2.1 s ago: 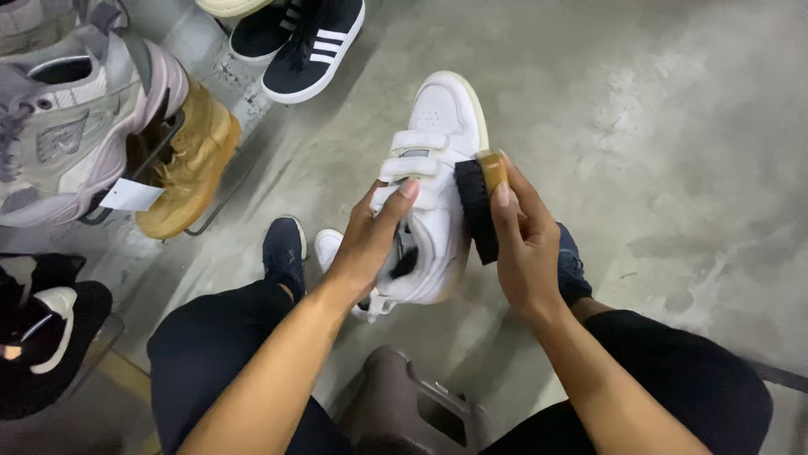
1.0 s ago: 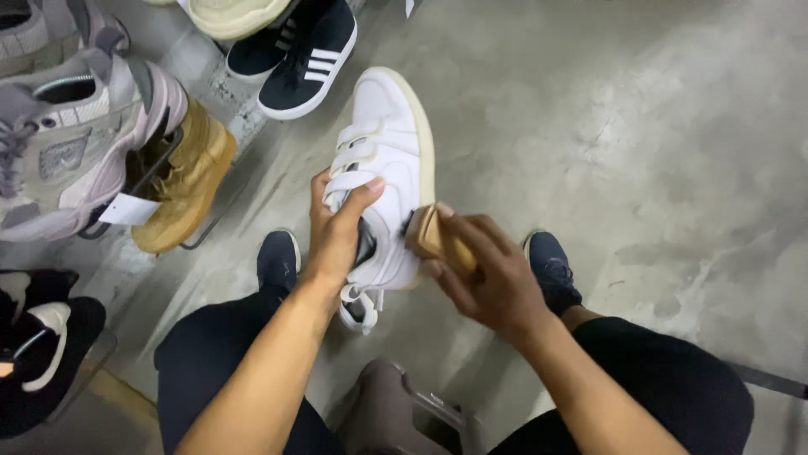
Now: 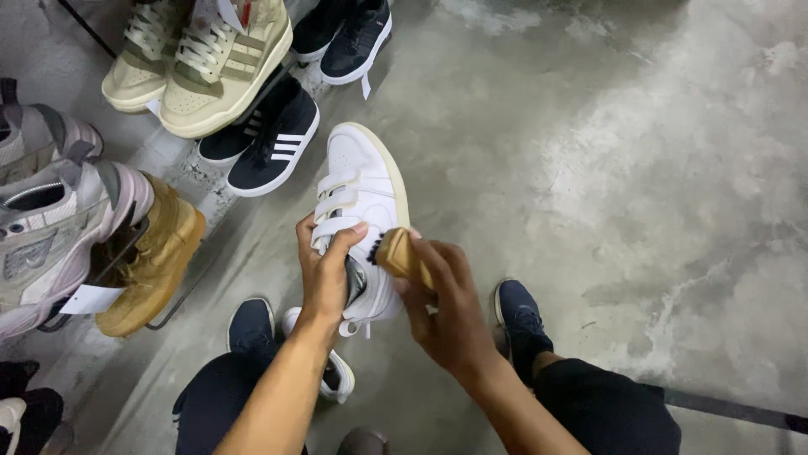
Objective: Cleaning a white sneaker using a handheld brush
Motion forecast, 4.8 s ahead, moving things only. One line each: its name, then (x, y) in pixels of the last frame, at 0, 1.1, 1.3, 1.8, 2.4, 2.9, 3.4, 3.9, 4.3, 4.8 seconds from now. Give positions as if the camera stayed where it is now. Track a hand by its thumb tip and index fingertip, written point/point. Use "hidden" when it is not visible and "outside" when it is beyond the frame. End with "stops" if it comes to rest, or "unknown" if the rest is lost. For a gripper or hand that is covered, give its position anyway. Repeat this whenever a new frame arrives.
white velcro-strap sneaker: (362, 217) (334, 225) (332, 226) (331, 228) (346, 228) (335, 227) (340, 231) (345, 233) (348, 235) (337, 233)
wooden brush with black bristles: (404, 258) (400, 255) (382, 281) (389, 267) (392, 265) (384, 271) (398, 261) (401, 258) (406, 255) (400, 260)
left hand: (369, 224)/(336, 209) (343, 235)/(305, 214) (346, 236)/(308, 216) (352, 236)/(308, 216) (357, 228)/(325, 223) (345, 224)/(310, 220) (336, 228)/(310, 227) (345, 227)/(319, 226) (340, 230)/(320, 229) (333, 226)/(311, 228)
right hand: (399, 279)/(413, 231) (400, 271)/(413, 230) (380, 298)/(389, 250) (388, 286)/(400, 239) (390, 280)/(402, 235) (383, 285)/(395, 238) (395, 274)/(408, 232) (397, 272)/(412, 230) (403, 269)/(420, 230) (391, 282)/(414, 237)

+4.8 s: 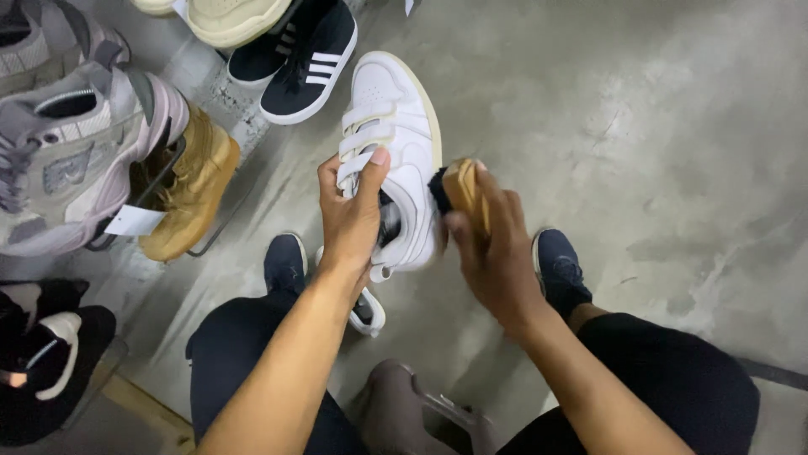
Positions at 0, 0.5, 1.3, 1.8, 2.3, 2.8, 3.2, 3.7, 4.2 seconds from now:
white velcro-strap sneaker: (393, 161) (393, 165) (404, 163) (394, 153) (415, 171) (401, 173) (388, 166) (399, 155) (378, 157)
wooden brush with black bristles: (462, 195) (449, 212) (470, 184) (460, 197) (455, 224) (460, 214) (439, 200) (445, 189) (442, 189)
left hand: (391, 151)/(361, 155) (387, 152)/(362, 157) (406, 153)/(370, 153) (398, 135)/(363, 136) (419, 158)/(385, 154) (390, 165)/(365, 161) (394, 153)/(356, 152) (406, 141)/(368, 141) (369, 149)/(340, 144)
right hand: (451, 218)/(481, 168) (446, 230)/(465, 174) (467, 201)/(484, 154) (448, 214)/(468, 158) (442, 248)/(459, 193) (450, 239)/(466, 185) (429, 215)/(444, 160) (429, 207)/(451, 150) (432, 207)/(452, 155)

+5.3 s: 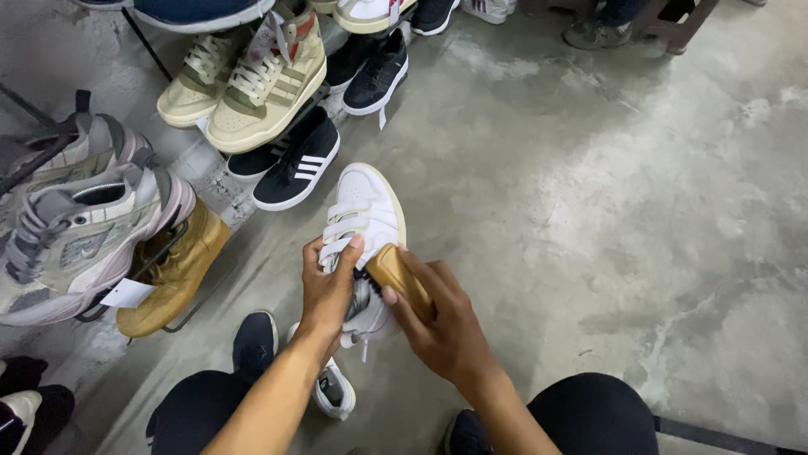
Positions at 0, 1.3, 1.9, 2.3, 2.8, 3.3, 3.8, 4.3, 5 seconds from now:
white velcro-strap sneaker: (366, 244) (352, 244) (363, 249) (360, 249) (361, 250) (358, 251) (346, 255) stops
wooden brush with black bristles: (398, 281) (392, 299) (420, 282) (417, 283) (417, 285) (403, 295) (381, 311) (368, 326) (374, 319)
left hand: (356, 240)/(339, 238) (355, 235)/(331, 237) (361, 236)/(335, 235) (357, 234)/(335, 236) (356, 236)/(340, 238) (351, 237)/(334, 240) (330, 237)/(320, 245) (324, 241)/(311, 248) (330, 239)/(313, 245)
right hand: (390, 298)/(398, 250) (380, 322)/(398, 271) (414, 293)/(430, 255) (410, 292)/(428, 252) (410, 295)/(428, 254) (397, 314)/(411, 265) (378, 336)/(385, 287) (370, 350)/(375, 304) (376, 345)/(381, 300)

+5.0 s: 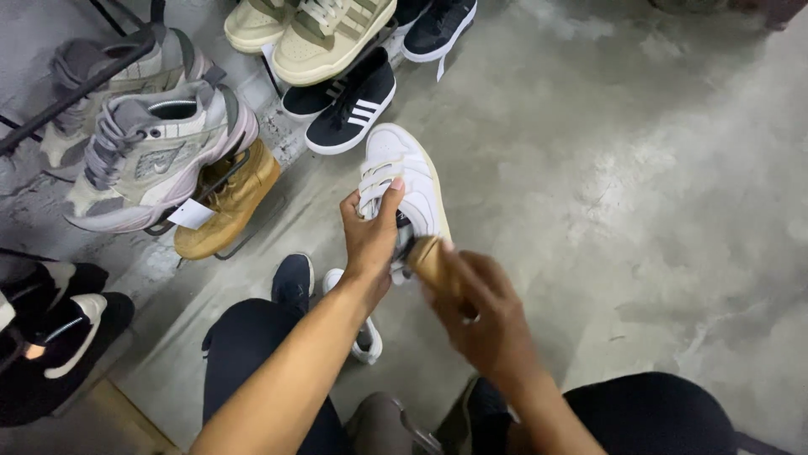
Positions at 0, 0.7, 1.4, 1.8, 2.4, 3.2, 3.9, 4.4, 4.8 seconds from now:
white velcro-strap sneaker: (404, 202) (403, 202) (401, 197) (412, 191) (405, 195) (404, 193) (390, 197) (396, 194) (394, 184)
wooden brush with black bristles: (433, 267) (462, 246) (430, 270) (429, 277) (443, 262) (438, 270) (439, 263) (421, 277) (446, 262)
left hand: (395, 181)/(371, 188) (396, 180)/(375, 190) (385, 183)/(366, 182) (409, 174)/(377, 171) (409, 183)/(376, 178) (402, 175)/(373, 177) (369, 176)/(358, 190) (370, 180)/(378, 174) (374, 177)/(364, 169)
right hand: (430, 293)/(445, 248) (457, 267)/(477, 220) (428, 295)/(435, 252) (425, 302)/(433, 257) (450, 286)/(454, 248) (435, 294)/(451, 251) (431, 291)/(451, 248) (413, 303)/(433, 261) (435, 288)/(456, 241)

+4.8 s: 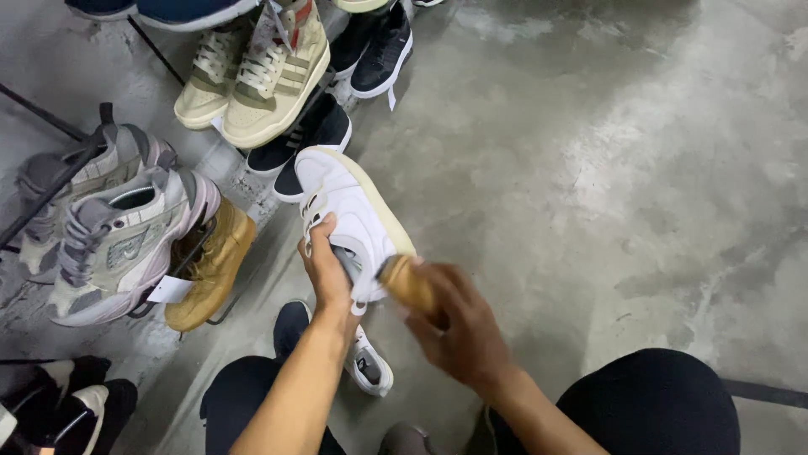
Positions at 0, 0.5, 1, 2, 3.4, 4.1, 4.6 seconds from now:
white velcro-strap sneaker: (351, 220) (363, 223) (387, 239) (397, 256) (409, 257) (409, 258) (411, 263)
wooden brush with black bristles: (409, 286) (410, 299) (433, 293) (433, 296) (457, 260) (444, 269) (466, 248)
left hand: (328, 219)/(322, 212) (342, 216)/(336, 217) (378, 222)/(364, 221) (405, 242)/(384, 242) (406, 248)/(390, 241) (410, 256)/(394, 240) (415, 266)/(397, 242)
right hand: (405, 312)/(414, 264) (408, 323)/(410, 277) (428, 313)/(426, 262) (434, 319)/(434, 268) (454, 279)/(470, 233) (439, 289)/(447, 243) (458, 268)/(476, 222)

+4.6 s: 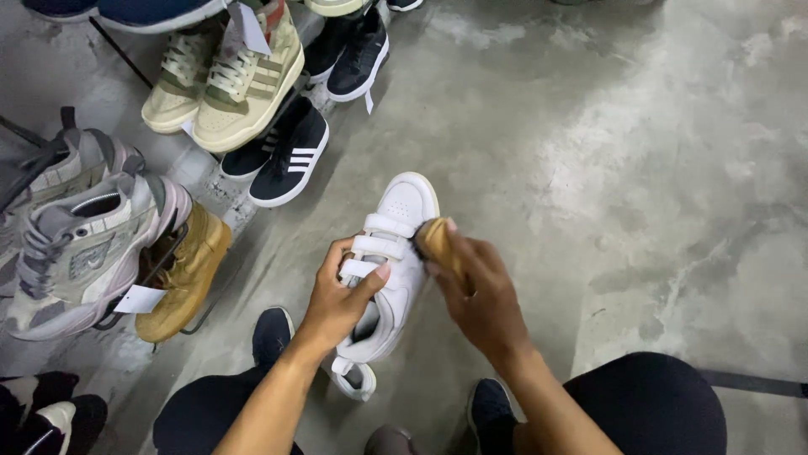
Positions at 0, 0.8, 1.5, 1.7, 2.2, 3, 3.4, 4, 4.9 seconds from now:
white velcro-strap sneaker: (386, 265) (401, 268) (402, 270) (406, 270) (409, 275) (396, 274) (398, 274) (394, 270) (376, 260)
wooden brush with black bristles: (439, 249) (464, 236) (443, 246) (461, 231) (441, 248) (451, 242) (457, 235) (451, 239) (421, 275)
left hand: (390, 268)/(372, 244) (408, 291)/(380, 243) (409, 308)/(383, 249) (415, 311)/(391, 252) (417, 319)/(397, 255) (408, 311)/(380, 249) (406, 306)/(384, 250) (406, 300)/(379, 246) (355, 255)/(352, 246)
right hand: (433, 269)/(448, 223) (453, 258)/(476, 213) (445, 269)/(450, 228) (453, 252)/(473, 214) (438, 273)/(444, 232) (445, 265)/(455, 222) (453, 259)/(469, 214) (444, 261)/(460, 219) (420, 304)/(425, 250)

